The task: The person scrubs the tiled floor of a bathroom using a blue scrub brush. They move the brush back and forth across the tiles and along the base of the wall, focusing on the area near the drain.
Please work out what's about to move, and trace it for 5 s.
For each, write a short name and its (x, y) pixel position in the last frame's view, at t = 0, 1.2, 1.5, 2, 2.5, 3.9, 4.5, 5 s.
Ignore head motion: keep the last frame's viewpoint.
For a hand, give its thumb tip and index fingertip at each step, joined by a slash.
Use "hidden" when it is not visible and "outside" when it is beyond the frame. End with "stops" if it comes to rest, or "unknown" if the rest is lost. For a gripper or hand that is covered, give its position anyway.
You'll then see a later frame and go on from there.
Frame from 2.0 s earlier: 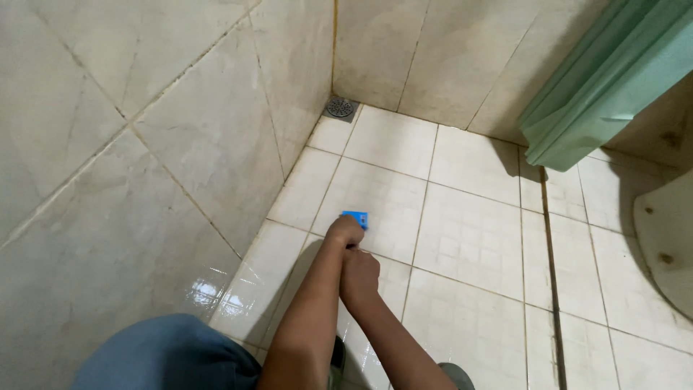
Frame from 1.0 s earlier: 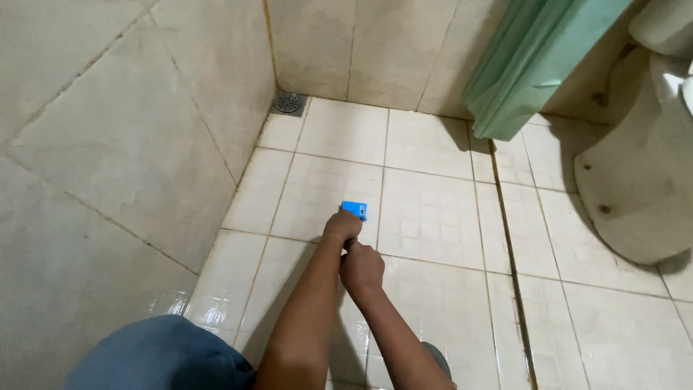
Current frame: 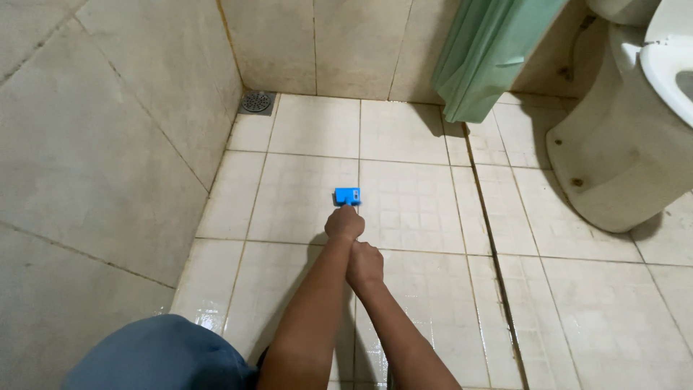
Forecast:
blue scrub brush: (348, 200) (316, 196) (307, 199) (316, 187) (319, 174) (258, 197) (245, 200) (240, 203)
left hand: (356, 220)/(355, 220) (321, 214)/(320, 214) (316, 217)/(314, 217) (327, 210)/(325, 206) (328, 196)/(329, 198) (276, 215)/(270, 212) (264, 218)/(260, 215) (265, 223)/(251, 212)
right hand: (346, 260)/(350, 261) (310, 262)/(318, 255) (307, 265)/(314, 260) (326, 246)/(327, 249) (328, 229)/(329, 231) (273, 267)/(282, 263) (261, 249)/(266, 242) (272, 242)/(269, 253)

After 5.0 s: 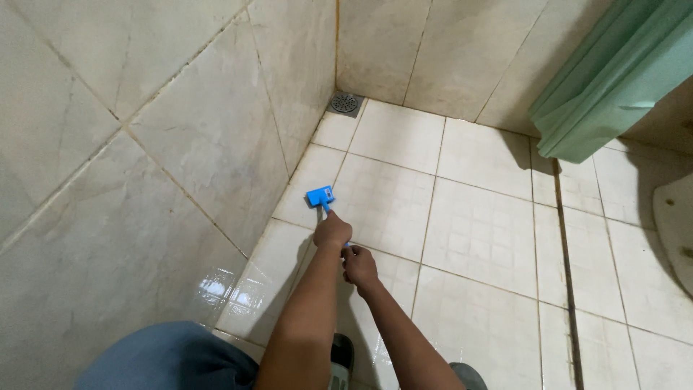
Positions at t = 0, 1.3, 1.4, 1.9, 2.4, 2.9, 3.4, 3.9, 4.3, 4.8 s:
blue scrub brush: (323, 202) (379, 203) (385, 205) (409, 209) (432, 216) (437, 219) (427, 207) (390, 206) (382, 206) (393, 210)
left hand: (340, 226)/(328, 212) (398, 233)/(385, 210) (404, 233)/(390, 213) (420, 240)/(408, 218) (435, 246)/(430, 221) (442, 246)/(436, 224) (427, 239)/(423, 217) (406, 234)/(394, 217) (399, 234)/(386, 217) (398, 237)/(391, 214)
right hand: (347, 247)/(340, 256) (400, 251)/(389, 265) (407, 251)/(395, 263) (424, 259)/(415, 272) (431, 264)/(421, 276) (438, 264)/(426, 274) (428, 256)/(418, 267) (412, 250)/(403, 262) (404, 249)/(398, 263) (402, 253)/(396, 266)

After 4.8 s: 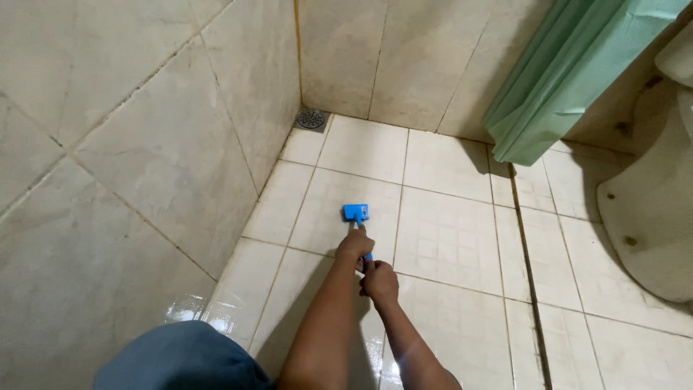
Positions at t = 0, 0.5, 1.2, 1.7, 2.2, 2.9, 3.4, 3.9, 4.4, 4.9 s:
blue scrub brush: (357, 218) (368, 226) (375, 224) (375, 221) (378, 231) (392, 229) (393, 228) (390, 235) (392, 241) (392, 233)
left hand: (364, 244)/(357, 222) (370, 247)/(370, 234) (375, 244)/(373, 234) (377, 243)/(375, 226) (368, 252)/(372, 239) (386, 255)/(386, 252) (393, 254)/(390, 251) (385, 252)/(382, 251) (383, 255)/(379, 251) (388, 256)/(387, 252)
right hand: (367, 259)/(362, 272) (369, 267)/(364, 279) (372, 264)/(365, 276) (377, 260)/(368, 275) (358, 269)/(355, 286) (366, 278)/(379, 284) (376, 272)/(383, 283) (377, 266)/(373, 283) (377, 269)/(366, 287) (384, 268)/(377, 285)

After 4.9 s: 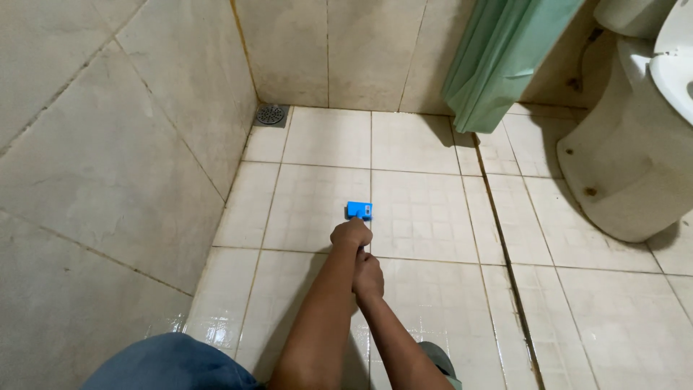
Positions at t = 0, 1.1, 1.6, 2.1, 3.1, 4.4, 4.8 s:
blue scrub brush: (360, 213) (318, 211) (304, 212) (292, 212) (279, 214) (322, 229) (321, 219)
left hand: (360, 237)/(359, 233) (326, 232)/(319, 226) (315, 232)/(310, 225) (308, 235)/(304, 231) (291, 233)/(287, 220) (327, 250)/(327, 247) (328, 242)/(326, 232)
right hand: (354, 249)/(351, 266) (328, 244)/(322, 265) (319, 244)/(313, 265) (311, 244)/(305, 265) (290, 246)/(289, 270) (324, 263)/(319, 285) (324, 258)/(323, 272)

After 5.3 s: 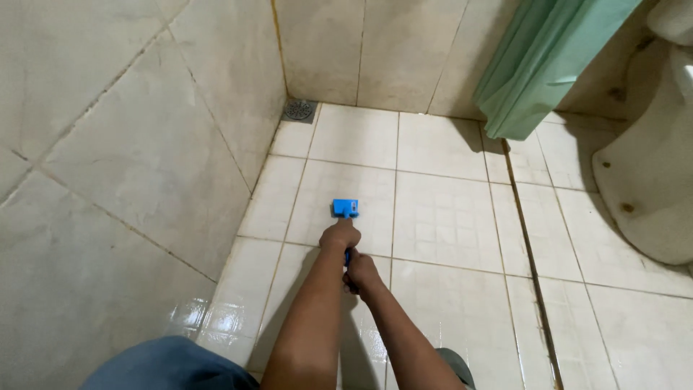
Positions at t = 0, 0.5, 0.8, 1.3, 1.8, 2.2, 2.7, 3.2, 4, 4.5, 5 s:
blue scrub brush: (345, 211) (337, 213) (326, 213) (322, 211) (312, 210) (312, 212) (306, 215) (301, 210) (290, 208) (291, 217) (281, 214)
left hand: (351, 233)/(348, 218) (342, 235)/(337, 222) (335, 236)/(332, 231) (336, 237)/(331, 225) (327, 231)/(321, 224) (322, 232)/(321, 229) (324, 246)/(322, 246) (316, 240)/(308, 224) (311, 218)/(303, 213) (311, 233)/(315, 240) (306, 230)/(286, 219)
right hand: (354, 246)/(345, 264) (344, 245)/(337, 265) (339, 244)/(336, 263) (336, 258)/(335, 261) (319, 257)/(327, 239) (319, 266)/(320, 257) (312, 274)/(318, 274) (308, 271)/(310, 263) (313, 260)/(307, 244) (314, 267)/(310, 254) (311, 266)/(302, 256)

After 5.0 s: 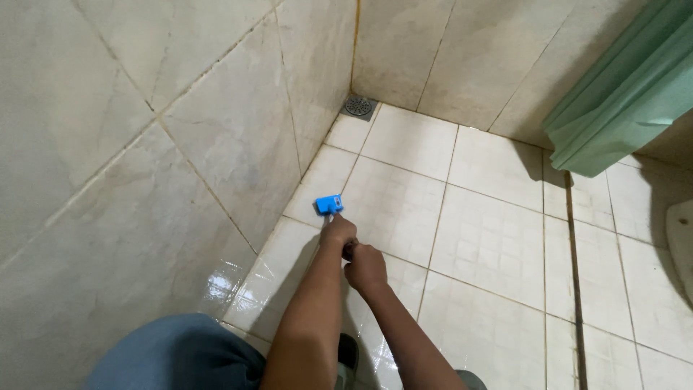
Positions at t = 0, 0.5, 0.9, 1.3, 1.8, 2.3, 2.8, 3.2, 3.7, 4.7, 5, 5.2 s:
blue scrub brush: (330, 208) (321, 196) (319, 174) (314, 162) (312, 162) (321, 156) (326, 156) (324, 149) (327, 142) (332, 129) (335, 126) (336, 124)
left hand: (348, 228)/(330, 214) (344, 216)/(330, 207) (337, 197)/(320, 184) (328, 184)/(316, 169) (330, 178)/(329, 180) (333, 182)/(325, 183) (329, 181)/(322, 176) (328, 179)/(321, 163) (333, 170)/(327, 160) (341, 154)/(336, 152) (343, 147)/(340, 147) (344, 144)/(341, 144)
right hand: (353, 265)/(346, 254) (347, 242)/(344, 237) (345, 222)/(339, 216) (326, 206)/(327, 202) (305, 188)/(316, 194) (326, 191)/(328, 184) (318, 191)/(319, 192) (319, 186)/(318, 189) (331, 186)/(331, 184) (329, 170)/(336, 172) (334, 167)/(341, 169) (336, 165)/(342, 167)

